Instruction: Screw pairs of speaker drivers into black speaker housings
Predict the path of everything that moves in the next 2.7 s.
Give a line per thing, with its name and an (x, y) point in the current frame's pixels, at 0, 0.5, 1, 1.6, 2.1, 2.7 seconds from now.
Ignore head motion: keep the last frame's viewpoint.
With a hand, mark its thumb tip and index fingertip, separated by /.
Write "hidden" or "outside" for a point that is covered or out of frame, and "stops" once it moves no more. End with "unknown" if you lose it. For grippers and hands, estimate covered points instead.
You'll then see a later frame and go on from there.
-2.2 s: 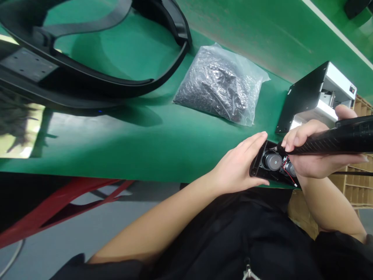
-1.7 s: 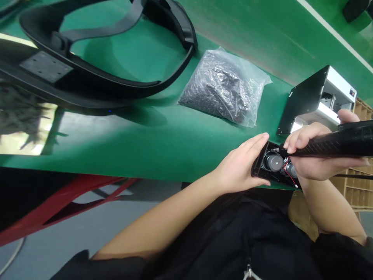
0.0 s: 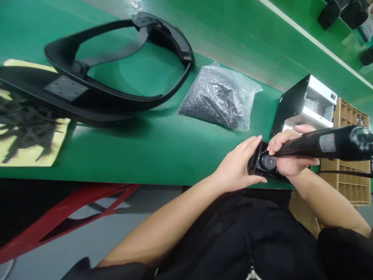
black electric screwdriver: (321, 144) outside outside (354, 165) (315, 173) (308, 172)
left hand: (266, 184)/(262, 136) (260, 180)/(257, 136) (259, 180)/(257, 136) (263, 183)/(259, 136) (266, 184)/(263, 135) (267, 186)/(263, 136)
right hand: (318, 171)/(294, 130) outside outside outside (368, 222)/(323, 149) (366, 210)/(322, 150)

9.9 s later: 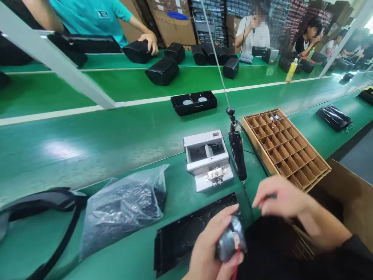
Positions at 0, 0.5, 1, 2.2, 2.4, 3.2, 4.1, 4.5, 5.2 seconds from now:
round speaker driver with red wire: (231, 240) (168, 249) (194, 231) (194, 233) (194, 233) (198, 233) (196, 235) (195, 235) (192, 235)
round speaker driver with red wire: hidden hidden hidden (289, 139) (285, 138) (285, 159) (219, 221) (223, 214) (221, 220)
left hand: (231, 248)/(224, 218) (168, 258)/(169, 239) (187, 239)/(195, 223) unknown

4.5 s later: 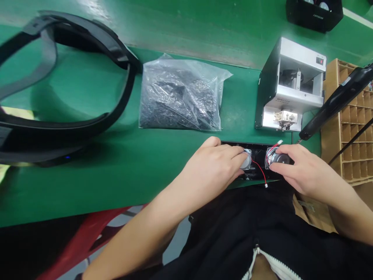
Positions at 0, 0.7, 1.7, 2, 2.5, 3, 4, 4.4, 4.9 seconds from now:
round speaker driver with red wire: (276, 158) (265, 160) (264, 159) (264, 159) (265, 159) (265, 158) (264, 158) (264, 159) (269, 157)
left hand: (243, 164)/(242, 161) (245, 163)/(243, 163) (243, 161)/(247, 158) (244, 161)/(246, 160) (245, 163)/(248, 158) (246, 161)/(247, 157) (245, 162)/(246, 159) (244, 162)/(247, 158) (245, 162)/(247, 155)
right hand: (285, 169)/(272, 169) (275, 166)/(262, 160) (273, 167)/(266, 159) (273, 167)/(265, 159) (274, 167)/(265, 159) (274, 166)/(265, 159) (273, 166)/(263, 158) (271, 166)/(265, 158) (285, 163)/(282, 151)

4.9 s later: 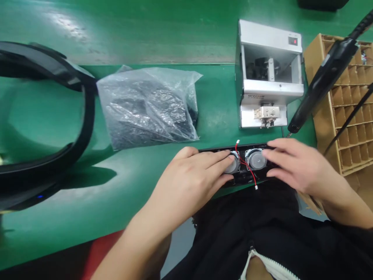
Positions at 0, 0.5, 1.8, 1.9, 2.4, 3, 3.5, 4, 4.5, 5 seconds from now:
black electric screwdriver: (322, 84) (322, 86) (360, 67) (370, 62) (370, 67) outside (353, 142) (341, 132) (340, 149) (346, 115)
round speaker driver with red wire: (231, 163) hidden (222, 156) (222, 156) (222, 156) (222, 156) hidden hidden hidden hidden
left hand: (230, 169)/(232, 161) (258, 167)/(260, 157) (254, 169)/(258, 155) (255, 169)/(258, 155) (255, 168)/(259, 155) (255, 168)/(258, 156) (255, 164)/(258, 151) (256, 166)/(258, 151) (256, 168)/(258, 154) (256, 168)/(257, 155)
right hand: (274, 163)/(268, 151) (313, 102)/(313, 86) unknown

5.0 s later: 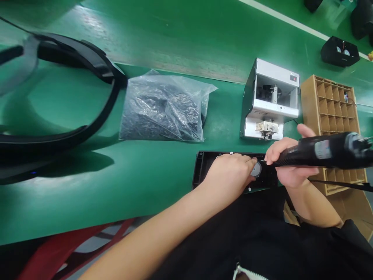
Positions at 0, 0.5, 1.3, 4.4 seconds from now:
black electric screwdriver: (321, 137) (324, 105) (330, 177) (310, 123)
left hand: (249, 179)/(252, 165) (250, 178)/(254, 163) (250, 178)/(254, 163) (249, 191)/(250, 186)

